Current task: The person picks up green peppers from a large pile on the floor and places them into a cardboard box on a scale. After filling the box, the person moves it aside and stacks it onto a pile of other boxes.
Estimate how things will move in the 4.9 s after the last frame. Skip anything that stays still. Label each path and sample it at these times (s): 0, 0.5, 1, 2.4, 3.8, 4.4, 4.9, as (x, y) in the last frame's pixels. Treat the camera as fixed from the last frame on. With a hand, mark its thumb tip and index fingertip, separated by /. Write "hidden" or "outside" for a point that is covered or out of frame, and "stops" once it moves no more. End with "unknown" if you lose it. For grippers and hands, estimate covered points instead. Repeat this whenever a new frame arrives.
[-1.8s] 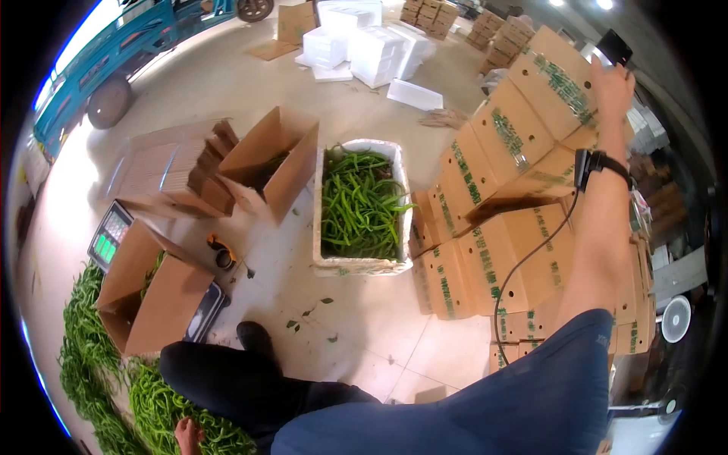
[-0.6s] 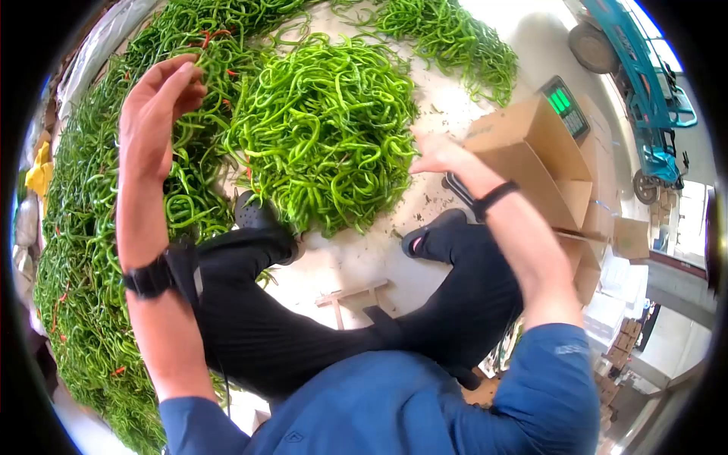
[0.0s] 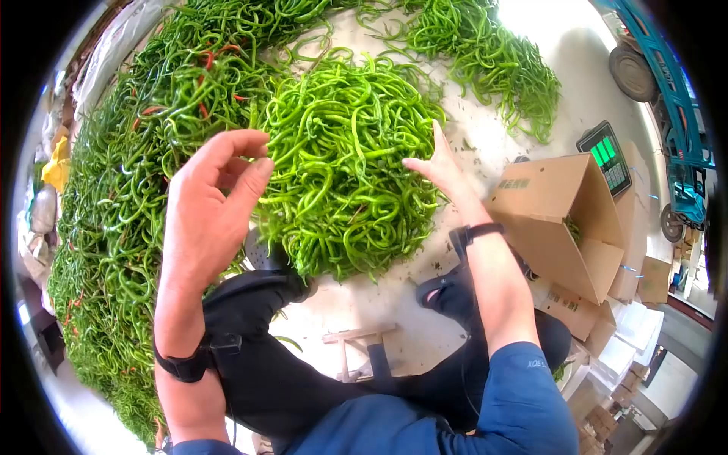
bunch of curly green peppers: hidden (410, 142) (405, 147) (511, 149) (508, 148) (594, 200) (556, 231)
long curved green pepper: hidden hidden hidden hidden hidden (523, 437) (493, 403)
left hand: (266, 164)/(262, 141) (305, 168)/(303, 142) (316, 169)/(316, 143) (278, 234)/(284, 185) (424, 383)/(418, 342) (433, 430)/(459, 440) (424, 366)/(453, 358)
right hand: (406, 163)/(438, 122) (400, 155)/(415, 116) (394, 156)/(412, 127) (523, 201)/(505, 152) (502, 227)/(505, 180) (624, 290)/(647, 255) (573, 358)/(595, 318)

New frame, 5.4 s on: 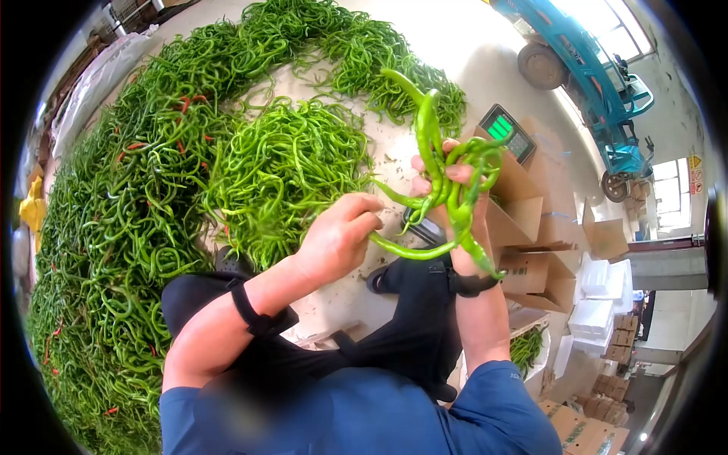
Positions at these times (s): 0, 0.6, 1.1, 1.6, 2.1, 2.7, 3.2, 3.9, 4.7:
bunch of curly green peppers: (453, 176) (463, 172) (450, 157) (500, 165) (509, 180) (465, 202) (465, 202) hidden hidden
long curved green pepper: (414, 253) (451, 242) (415, 189) (452, 153) (510, 153) hidden hidden hidden hidden
small curled green pepper: hidden hidden hidden hidden (447, 230) (447, 230) (406, 233) hidden hidden
left hand: (358, 236)/(378, 224) (396, 243)/(409, 222) (407, 237)/(409, 231) (441, 196)/(434, 173) (501, 162)/(495, 155) (382, 154)/(374, 143) (356, 167)/(354, 154) (339, 163)/(339, 146) (303, 188)/(304, 171)
right hand: (452, 170)/(445, 143) (461, 161)/(456, 142) (466, 167)/(472, 151) (548, 172)/(554, 163) (545, 181)/(540, 168) (472, 260)/(469, 259) (411, 241)/(410, 236) (419, 233)/(417, 230) (369, 246)/(368, 242)

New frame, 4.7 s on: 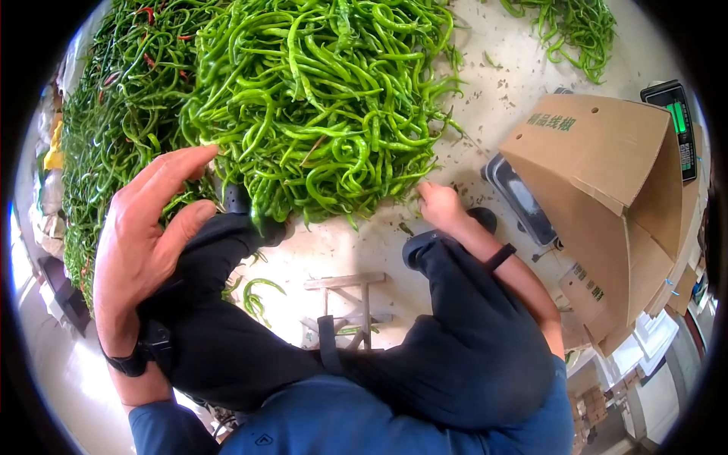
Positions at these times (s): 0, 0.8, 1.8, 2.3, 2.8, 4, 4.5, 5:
few thin green peppers: hidden hidden hidden hidden (447, 181) (466, 151) (464, 141) (675, 318)
left hand: (203, 206)/(210, 149) (235, 335)/(232, 288) (237, 318)/(226, 264) (250, 321)/(241, 269) (275, 328)/(273, 283) (240, 294)/(239, 246) (216, 294)/(214, 246) (207, 327)/(198, 277)
right hand: (420, 200)/(421, 191) (565, 297)/(589, 290) (402, 195)/(398, 188) (437, 235)/(437, 230) (443, 194)/(441, 193) (451, 156)/(458, 149) (452, 153)/(458, 157) unknown

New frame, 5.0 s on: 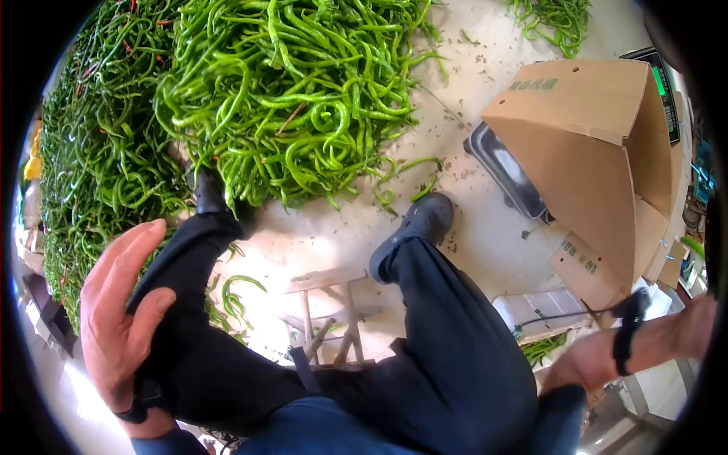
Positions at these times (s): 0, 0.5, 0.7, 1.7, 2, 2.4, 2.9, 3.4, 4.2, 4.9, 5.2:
slender green pepper: (419, 163) (419, 163) (399, 169) (398, 160) (447, 174) (677, 213) hidden hidden hidden hidden hidden
left hand: (165, 300)/(154, 231) (182, 307)/(167, 242) (186, 300)/(176, 242) (214, 287)/(211, 238) (221, 294)/(217, 239) (218, 310)/(209, 249) (195, 314)/(182, 257) (176, 311)/(161, 259) (178, 302)/(168, 252) (189, 297)/(180, 248) (196, 287)/(191, 241)

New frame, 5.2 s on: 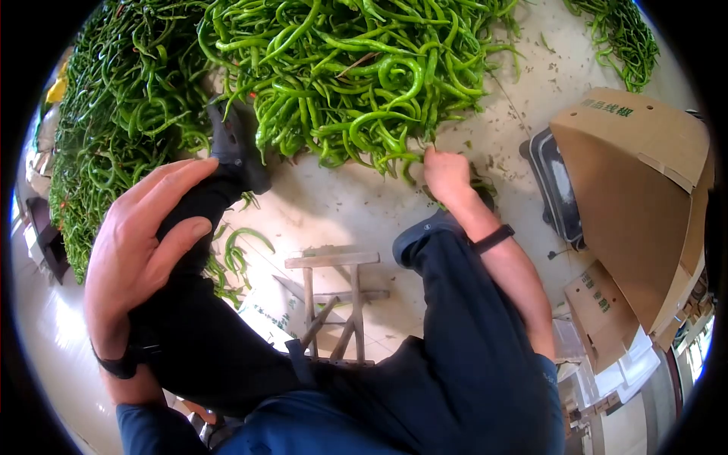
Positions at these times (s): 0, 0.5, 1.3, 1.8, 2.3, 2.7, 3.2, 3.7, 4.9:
handful of green peppers: (409, 162) (358, 156) (388, 141) (450, 108) (391, 172) (465, 327) (658, 317) hidden (689, 334)
dark green pepper: hidden hidden hidden (420, 57) (199, 75) (151, 220) hidden hidden hidden
left hand: (198, 229)/(205, 165) (202, 237)/(212, 169) (167, 242)/(166, 173) (162, 242)/(160, 177) (167, 201)/(207, 133) (66, 247)/(180, 148) unknown
right hand: (428, 166)/(433, 157) (388, 186)/(387, 176) (401, 149)/(401, 128) (443, 103)/(441, 89) (335, 201)/(310, 126) (402, 413)/(393, 331) (685, 325)/(670, 230) unknown

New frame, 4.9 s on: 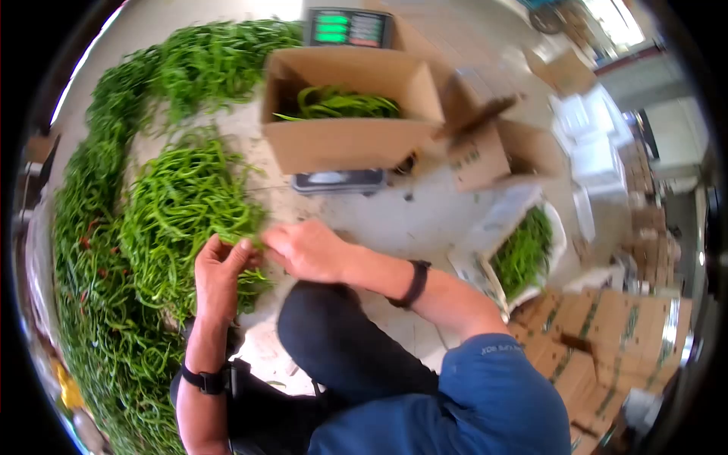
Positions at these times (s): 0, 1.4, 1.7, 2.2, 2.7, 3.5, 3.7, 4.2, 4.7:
bunch of long green peppers: hidden hidden hidden (238, 262) (246, 261) (110, 281) (97, 291) (79, 310) (81, 344)
left hand: (248, 241)/(248, 242) (124, 328)/(129, 320) (119, 336)/(125, 332) (134, 347)/(137, 342) (140, 351)/(137, 345) (138, 351)/(139, 342) (125, 353)/(126, 344) (116, 361)/(117, 351) (118, 375)/(122, 364)
right hand: (273, 256)/(279, 246) (249, 292)/(231, 274) (247, 271)/(235, 263) (249, 265)/(240, 261) (255, 263)/(247, 257) (91, 266)/(92, 265) (69, 271)/(75, 276) (47, 290)/(54, 301) (51, 308)/(57, 321)

